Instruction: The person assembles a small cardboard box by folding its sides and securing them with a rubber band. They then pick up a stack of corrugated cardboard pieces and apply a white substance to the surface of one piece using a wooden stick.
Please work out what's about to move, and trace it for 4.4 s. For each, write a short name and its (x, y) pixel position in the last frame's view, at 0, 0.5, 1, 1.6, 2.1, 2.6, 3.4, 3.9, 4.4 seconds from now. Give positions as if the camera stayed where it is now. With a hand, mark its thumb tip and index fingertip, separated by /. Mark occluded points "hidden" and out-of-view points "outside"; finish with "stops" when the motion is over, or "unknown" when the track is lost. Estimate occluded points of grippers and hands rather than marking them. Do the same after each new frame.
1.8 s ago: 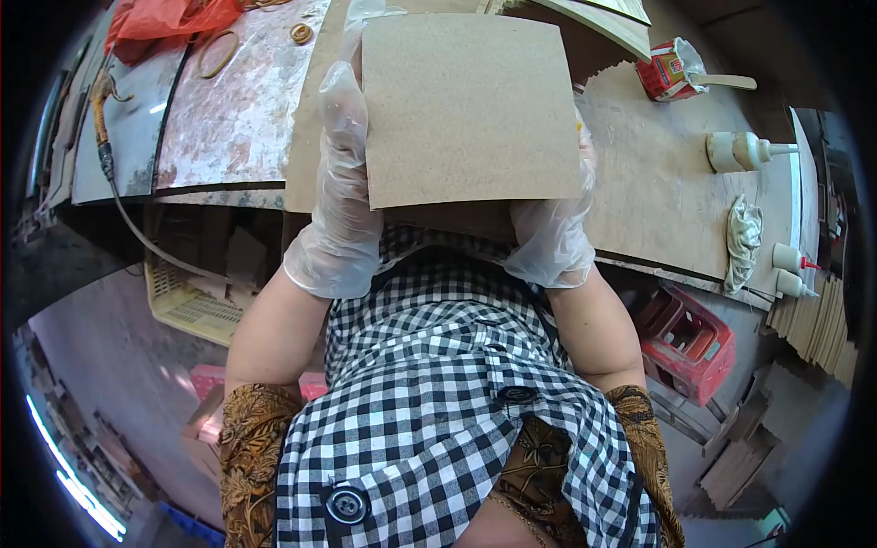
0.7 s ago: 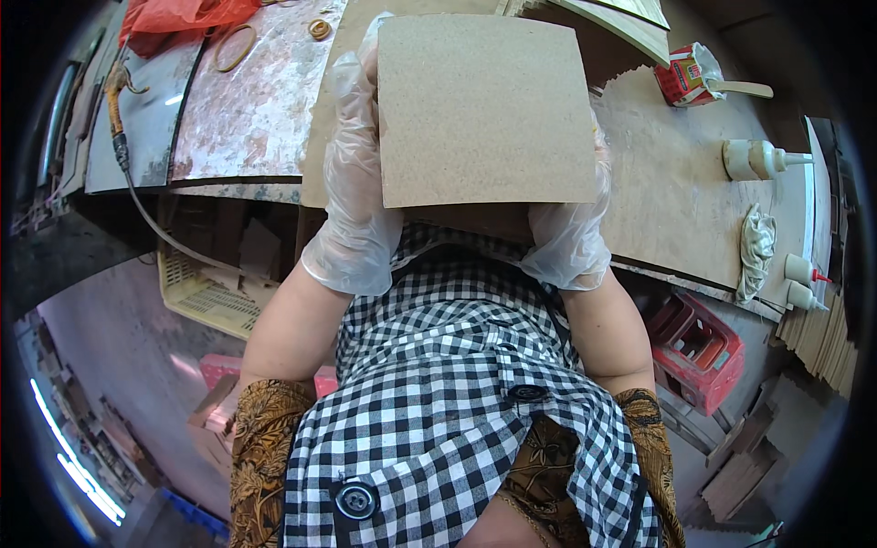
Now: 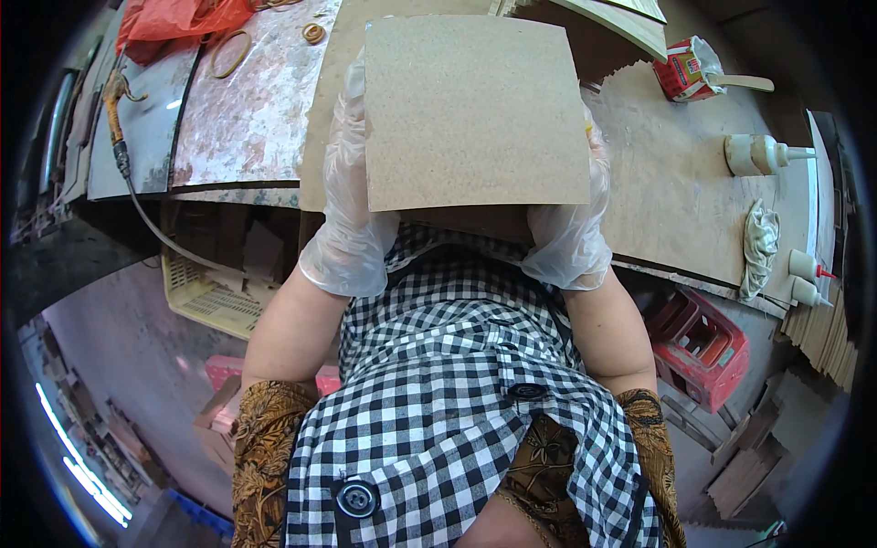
small brown cardboard box: (474, 123) (477, 111) (461, 111) (463, 126) (478, 119) (478, 119) (478, 119) (478, 119) (485, 145)
yellow rubber band: (588, 127) (629, 175) (593, 167) (599, 178) (742, 152) outside (442, 33) (454, 76) (483, 108)
left hand: (396, 111)/(384, 52) (293, 79)/(336, 21) (438, 190)/outside (452, 233)/(425, 28) (317, 364)/outside unknown
right hand: (567, 112)/(545, 85) (646, 130)/(618, 71) (568, 113)/(531, 68) (564, 125)/(534, 83) (773, 88)/(730, 12) outside (607, 45)/(603, 38) (571, 70)/(569, 64) (533, 87)/(513, 89)

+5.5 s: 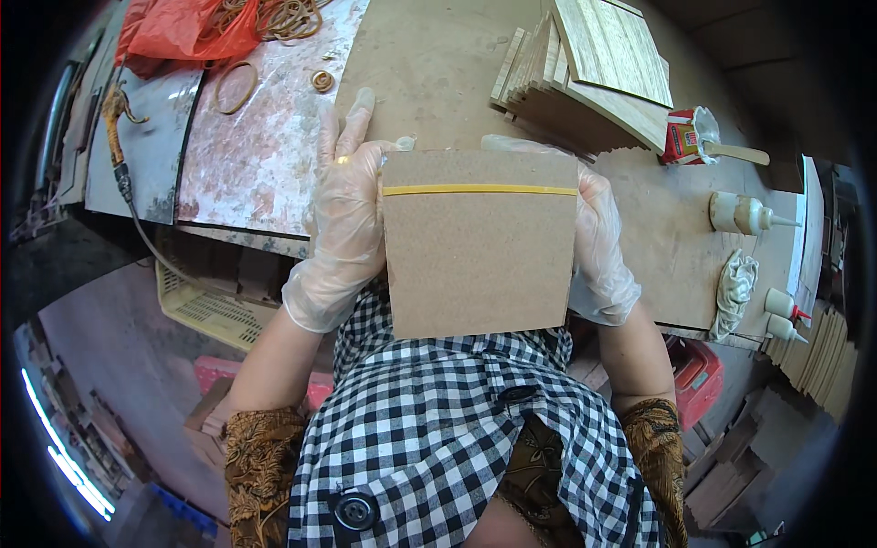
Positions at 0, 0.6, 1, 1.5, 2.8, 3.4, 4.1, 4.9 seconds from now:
small brown cardboard box: (478, 244) (482, 272) (507, 254) (498, 251) (497, 252) (518, 259) (530, 275) (471, 278)
yellow rubber band: (478, 190) (479, 249) (496, 222) (493, 179) (491, 172) (514, 173) hidden hidden
left hand: (419, 180)/(412, 154) (398, 172)/(401, 159) (400, 154)/(401, 128) (409, 162)/(402, 168) (405, 216)/(416, 162) (453, 223)/(466, 116) (406, 148)/(453, 105) (426, 171)/(478, 98)
right hand: (541, 162)/(504, 159) (557, 201)/(525, 168) (607, 272)/(629, 139) (583, 198)/(585, 149) (616, 209)/(583, 173) (596, 255)/(573, 128) (644, 290)/(584, 186) (613, 248)/(575, 139)

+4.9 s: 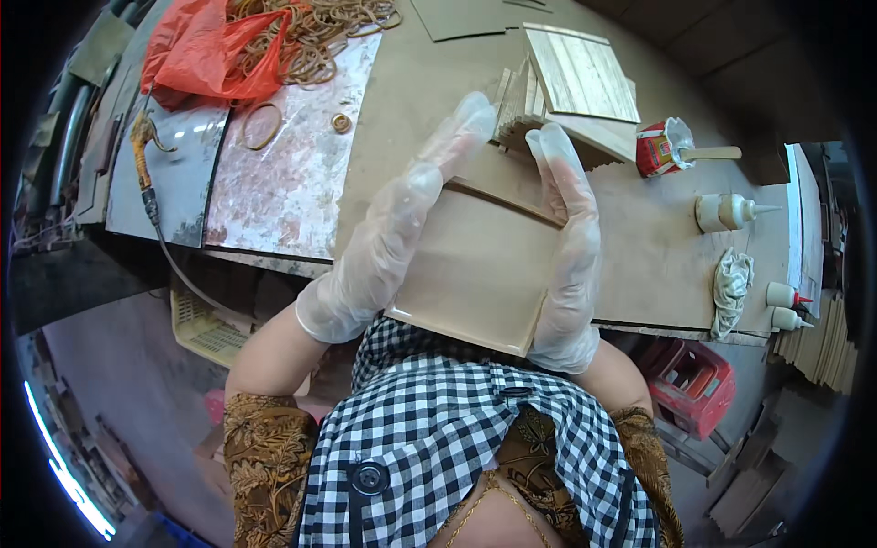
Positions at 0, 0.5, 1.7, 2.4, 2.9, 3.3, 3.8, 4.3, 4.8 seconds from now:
small brown cardboard box: (477, 263) (480, 269) (481, 263) (480, 241) (470, 245) (481, 248) (484, 252) (494, 264) (495, 267)
yellow rubber band: hidden hidden hidden hidden (534, 261) (421, 172) (448, 188) (467, 200) (472, 197)
left hand: (440, 190)/(476, 134) (414, 167)/(476, 117) (416, 323)/(400, 234) (392, 299)/(380, 239) (365, 283)/(370, 227) (383, 205)/(420, 214) (386, 233)/(389, 197) (407, 225)/(412, 199) (413, 238)/(432, 215)
right hand: (590, 242)/(555, 161) (592, 231)/(556, 151) (514, 370)/(564, 200) (510, 341)/(588, 175) (510, 375)/(577, 174) (564, 265)/(568, 180) (549, 252)/(561, 231) (489, 260)/(482, 241) (468, 272)/(462, 255)

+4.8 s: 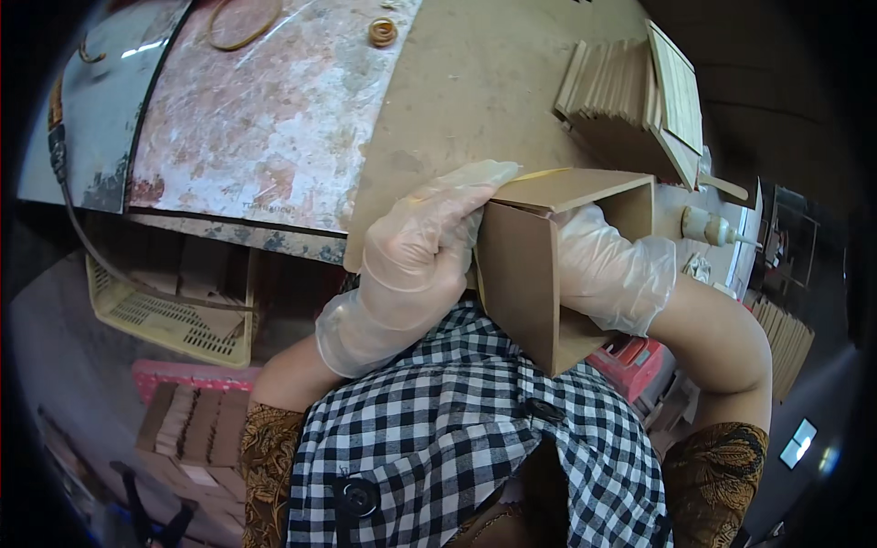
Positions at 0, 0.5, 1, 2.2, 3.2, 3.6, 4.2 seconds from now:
small brown cardboard box: (559, 263) (608, 259) (581, 252) (564, 288) (610, 212) (594, 203) (590, 217)
yellow rubber band: (537, 174) (514, 177) (517, 174) (527, 210) hidden hidden hidden
left hand: (457, 211)/(494, 188) (409, 198)/(417, 154) (457, 190)/(447, 105) (437, 235)/(474, 218) (555, 262)/(498, 70) (531, 318)/(594, 95) (513, 343)/(558, 87)
right hand: (507, 256)/(497, 232) (747, 288)/(702, 250) (656, 204)/(558, 137) (653, 291)/(569, 191) (628, 326)/(636, 160) (565, 265)/(617, 146) (518, 248)/(584, 112)

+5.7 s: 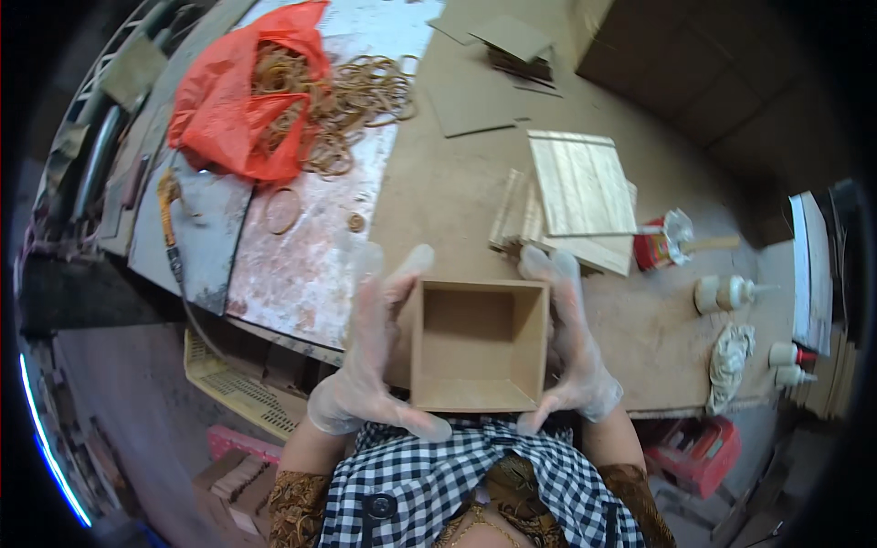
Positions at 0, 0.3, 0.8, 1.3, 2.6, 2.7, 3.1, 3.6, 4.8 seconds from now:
left hand: (436, 444)/(372, 264) (444, 427)/(392, 254) (435, 337)/(380, 234) (421, 307)/(387, 234) (443, 423)/(426, 266) (444, 422)/(435, 268) (422, 434)/(459, 299) (429, 415)/(457, 303) (425, 422)/(405, 240)
right hand: (531, 438)/(551, 256) (521, 427)/(558, 265) (518, 431)/(552, 254) (514, 425)/(546, 261) (520, 425)/(555, 253) (522, 426)/(555, 256) (522, 438)/(560, 253) (466, 413)/(443, 378) (536, 453)/(569, 283)

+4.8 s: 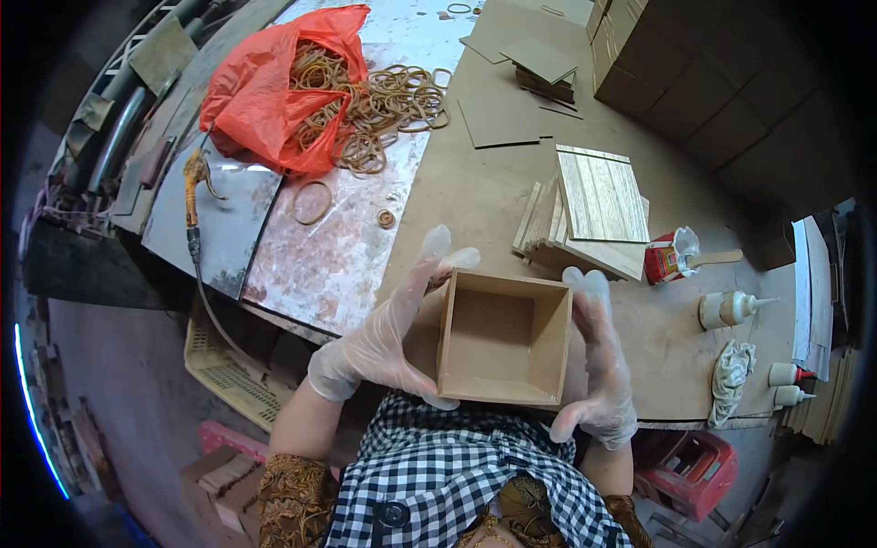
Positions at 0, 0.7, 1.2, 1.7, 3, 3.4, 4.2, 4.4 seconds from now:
left hand: (446, 413)/(442, 234) (440, 407)/(418, 231) (462, 425)/(469, 281) (505, 406)/(506, 386) (493, 396)/(500, 386) (522, 301)/(534, 268) (527, 283)/(528, 278) (528, 284)/(529, 284)
right hand: (554, 447)/(589, 286) (532, 437)/(569, 281) (534, 436)/(574, 280) (538, 428)/(528, 330) (528, 418)/(523, 336) (522, 416)/(524, 331) stops

